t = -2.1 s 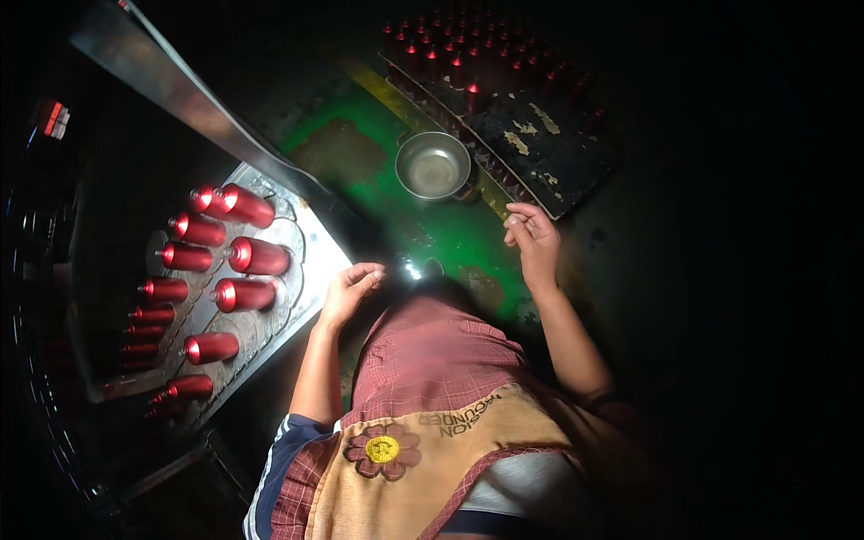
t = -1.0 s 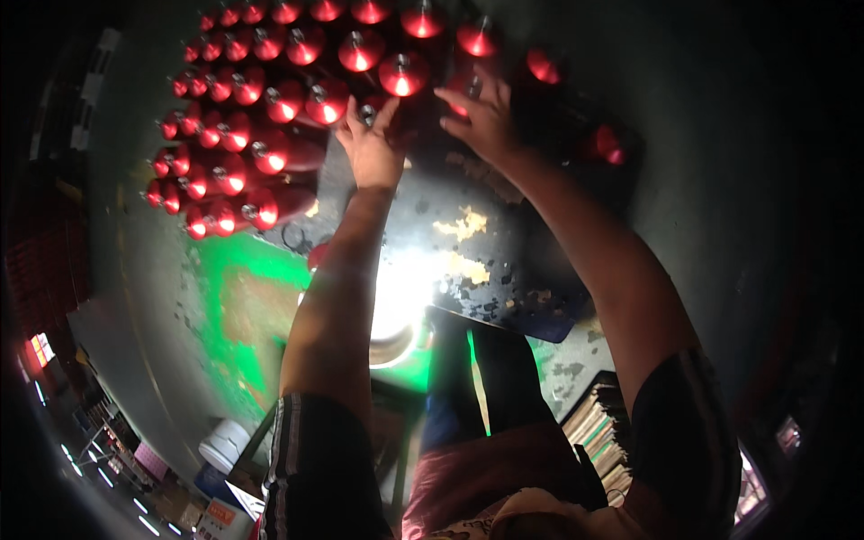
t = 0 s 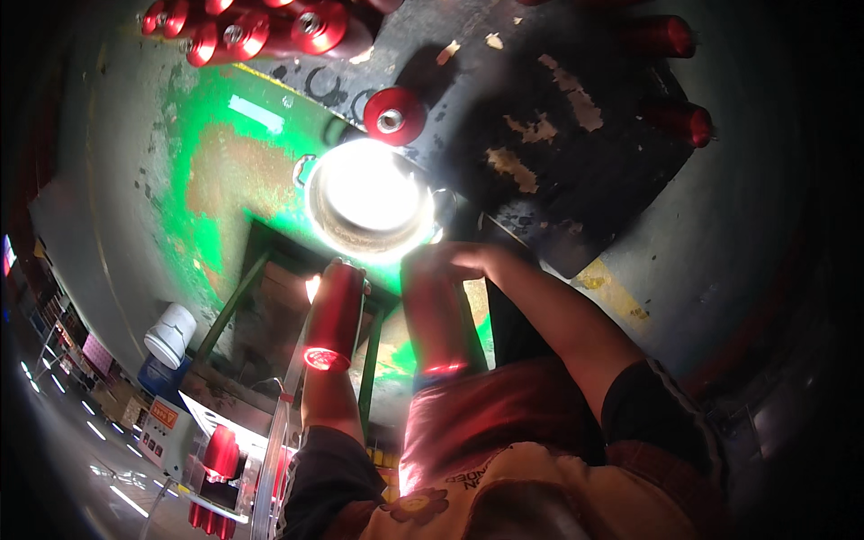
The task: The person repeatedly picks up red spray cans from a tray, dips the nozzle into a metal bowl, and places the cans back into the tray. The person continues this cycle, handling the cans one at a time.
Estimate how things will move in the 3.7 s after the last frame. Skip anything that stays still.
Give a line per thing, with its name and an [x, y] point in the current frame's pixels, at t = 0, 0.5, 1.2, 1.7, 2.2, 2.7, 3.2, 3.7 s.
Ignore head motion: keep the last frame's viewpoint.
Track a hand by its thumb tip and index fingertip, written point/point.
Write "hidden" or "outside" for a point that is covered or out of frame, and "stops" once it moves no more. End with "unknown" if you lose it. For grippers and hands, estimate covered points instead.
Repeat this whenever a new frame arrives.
red metal can: [335, 315] [321, 315] [511, 127] [537, 145] stops
red metal can: [439, 310] [402, 324] [607, 161] [613, 177] stops
red metal can: outside outside outside outside outside [346, 314] [322, 320] [380, 298]
red metal can: [659, 36] [659, 36] [659, 36] [659, 36] [663, 48] [503, 312] [393, 333] [528, 260]
left hand: [324, 273]/[347, 260] [319, 275]/[339, 268] [518, 155]/[531, 139] [556, 16]/outside outside [298, 270]/[325, 239] [315, 281]/[336, 278] [359, 268]/[362, 247]
right hand: [427, 270]/[405, 264] [387, 287]/[365, 283] [585, 178]/[591, 156] [652, 78]/[669, 52] [668, 46]/[681, 28] [548, 244]/[512, 221] [378, 283]/[361, 283] [593, 216]/[557, 178]

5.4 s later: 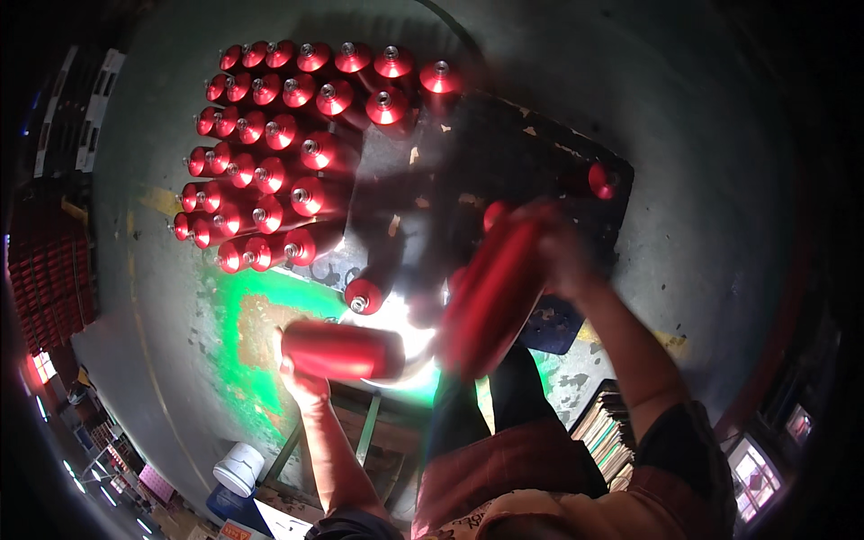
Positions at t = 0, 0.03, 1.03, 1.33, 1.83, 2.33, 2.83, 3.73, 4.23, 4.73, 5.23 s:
red metal can: [344, 351] [345, 374] [359, 436] [349, 356] [411, 222] [418, 239] stops
red metal can: [493, 290] [479, 326] [434, 420] [538, 329] [562, 298] [570, 309] stops
red metal can: [308, 244] [308, 244] [308, 244] [308, 244] [308, 244] [308, 244] [302, 236] [373, 433] [380, 444] [318, 334] [318, 275]
red metal can: hidden hidden hidden hidden hidden [439, 86] [441, 76] [409, 425] [405, 445] [415, 181] [452, 159]
left hand: [289, 352]/[286, 317] [284, 372]/[289, 333] [346, 404]/[356, 396] [297, 356]/[290, 332] [429, 235]/[427, 215] [324, 270]/[303, 250] [326, 234]/[308, 221] [362, 402]/[372, 392] [378, 406]/[394, 396] [296, 341]/[281, 333] [335, 278]/[322, 265]
right hand: [546, 240]/[519, 209] [522, 275]/[488, 247] [437, 385]/[428, 379] [549, 336]/[553, 319] [553, 315]/[555, 303] [525, 177]/[518, 145] [437, 79]/[429, 63] [396, 386]/[385, 390] [382, 415]/[377, 421] [441, 159]/[430, 119] [452, 176]/[434, 154]

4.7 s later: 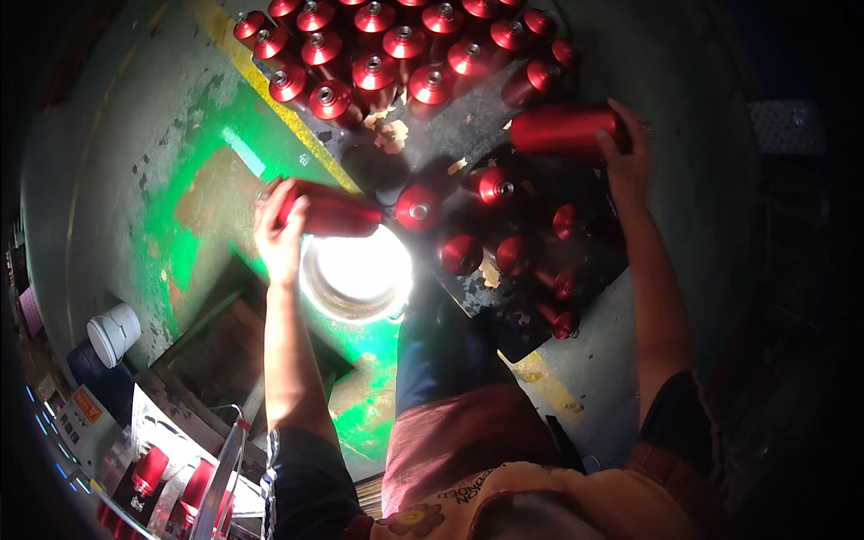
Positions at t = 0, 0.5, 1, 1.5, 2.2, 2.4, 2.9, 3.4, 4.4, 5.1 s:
red metal can: [559, 282] [559, 282] [559, 282] [559, 282] [559, 282] [559, 282] [559, 282] [559, 282] [530, 304] outside
red metal can: [560, 320] [560, 320] [560, 320] [560, 320] [560, 320] [560, 320] [560, 320] [560, 320] [553, 354] [374, 515]
red metal can: [328, 209] [375, 148] stops
red metal can: [431, 88] [431, 88] [432, 68] [331, 192] [284, 353] [289, 355] [442, 312] [503, 293] [495, 323] outside
red metal can: [536, 80] [536, 80] [535, 64] [544, 133] [355, 378] [362, 381] [511, 337] [524, 339] [545, 391] [406, 525]
left hand: [301, 204]/[288, 185] [392, 162]/[397, 139] [443, 90]/[455, 70] [267, 186]/[271, 155] [284, 315]/[305, 311] [283, 319]/[307, 314] [431, 313]/[437, 296] [509, 304]/[522, 303] [504, 330]/[512, 321] outside/[320, 537]
right hand: [597, 133]/[609, 103] [543, 151]/[548, 124] [515, 73]/[520, 52] [601, 133]/[595, 103] [337, 331]/[322, 336] [352, 331]/[336, 332] [504, 354]/[508, 343] [509, 349]/[515, 342] [545, 383]/[556, 370] [390, 527]/[381, 524]

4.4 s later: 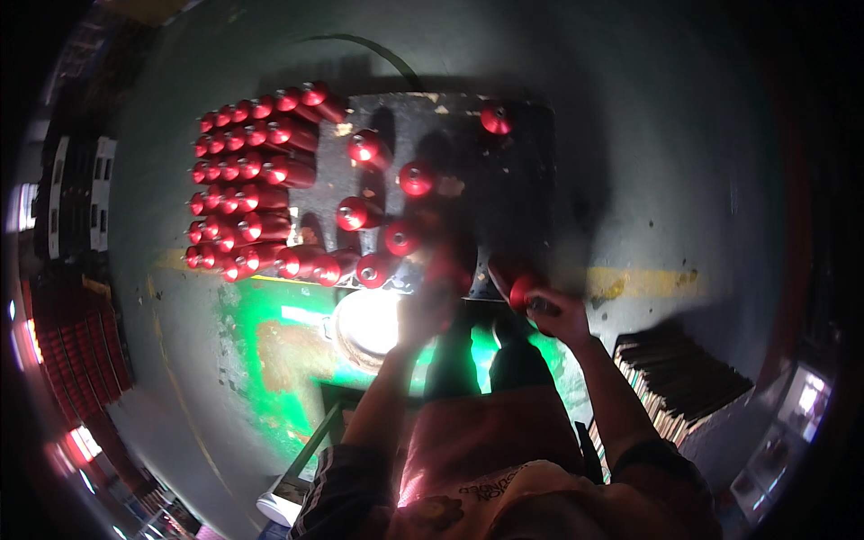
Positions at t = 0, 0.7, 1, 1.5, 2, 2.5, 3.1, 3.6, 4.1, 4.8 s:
red metal can: [450, 263] outside outside outside outside outside hidden hidden hidden hidden
red metal can: [516, 281] [502, 512] outside outside outside outside outside hidden hidden hidden
red metal can: [432, 300] outside outside outside outside outside outside hidden hidden hidden
red metal can: [540, 316] [535, 525] outside outside outside outside outside outside outside outside
left hand: [447, 298]/[448, 286] outside outside outside outside outside outside outside outside outside
right hand: [527, 311]/[527, 292] [519, 518]/[506, 518] outside outside outside outside outside outside outside outside

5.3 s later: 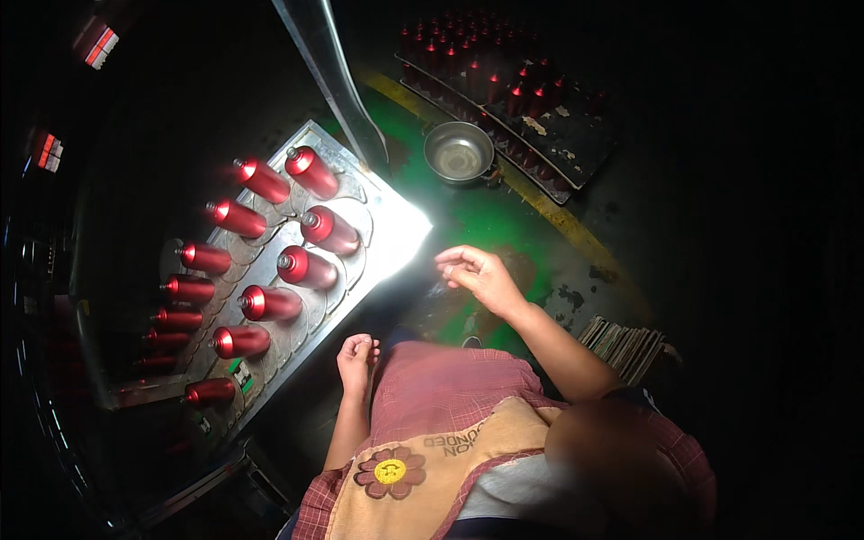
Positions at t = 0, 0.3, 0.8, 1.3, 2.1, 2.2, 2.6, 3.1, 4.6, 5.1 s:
red metal can: [516, 100] [516, 100] [516, 100] [481, 77] [491, 85] [487, 85] [486, 101] [483, 177] hidden hidden
red metal can: hidden [534, 100] [534, 100] [531, 103] [519, 123] [529, 114] [589, 139] [566, 186] hidden hidden
red metal can: [536, 103] [536, 103] [536, 103] [536, 103] [575, 122] [581, 125] [608, 140] [598, 205] [430, 220] [276, 369]
red metal can: hidden [516, 76] [516, 76] [516, 76] [504, 78] [503, 77] [503, 90] [499, 143] hidden hidden
left hand: [366, 338]/[369, 338] [437, 242]/[437, 243] [475, 78]/[475, 82] [496, 62]/[496, 58] [515, 67]/[513, 64] [510, 68]/[510, 63] [505, 73]/[509, 68] [497, 145]/[490, 130] [231, 322]/[228, 313] [241, 376]/[220, 350]
right hand: [446, 270]/[437, 261] [493, 187]/[485, 179] [558, 113]/[558, 111] [530, 76]/[530, 72] [524, 96]/[522, 92] [545, 92]/[543, 87] [596, 103]/[596, 99] [583, 178]/[578, 168] [364, 205]/[353, 187] [223, 379]/[215, 373]

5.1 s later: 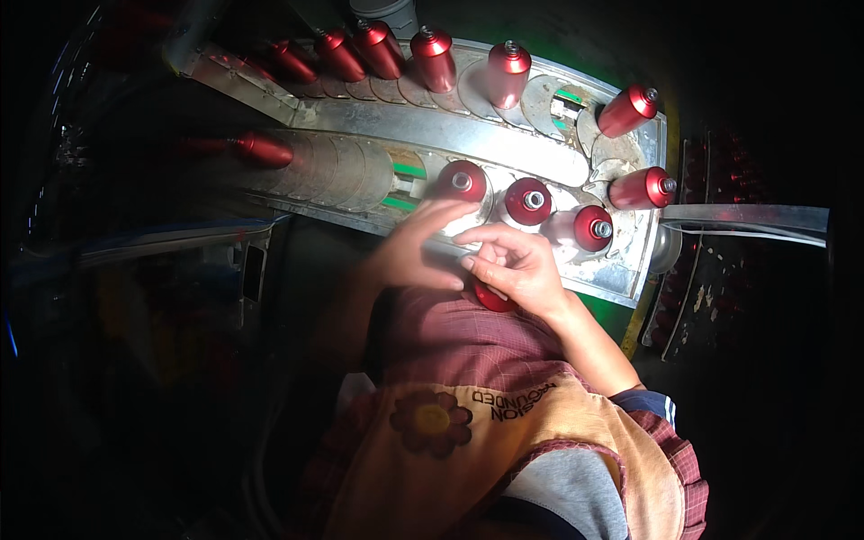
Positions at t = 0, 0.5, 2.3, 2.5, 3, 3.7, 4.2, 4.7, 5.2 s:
red metal can: [729, 288] [729, 288] [729, 288] [729, 288] [729, 288] [729, 288] [727, 280] [727, 320] [714, 321]
red metal can: hidden hidden [731, 210] [730, 209] [710, 220] [700, 232] [742, 253] [747, 267] [740, 259]
left hand: [465, 266]/[474, 210] [450, 213]/[405, 174] [726, 213]/[733, 203] [726, 207]/[733, 200] [714, 196]/[708, 203] [701, 236]/[691, 234] [736, 260]/[743, 260] [745, 266]/[749, 265] [738, 265]/[740, 262]
right hand: [470, 270]/[459, 245] [539, 230]/[541, 206] [729, 314]/[732, 312] [723, 301]/[725, 298] [713, 306]/[713, 301] [724, 298]/[726, 296] [742, 277]/[745, 277] [738, 320]/[738, 326] [727, 321]/[727, 322]

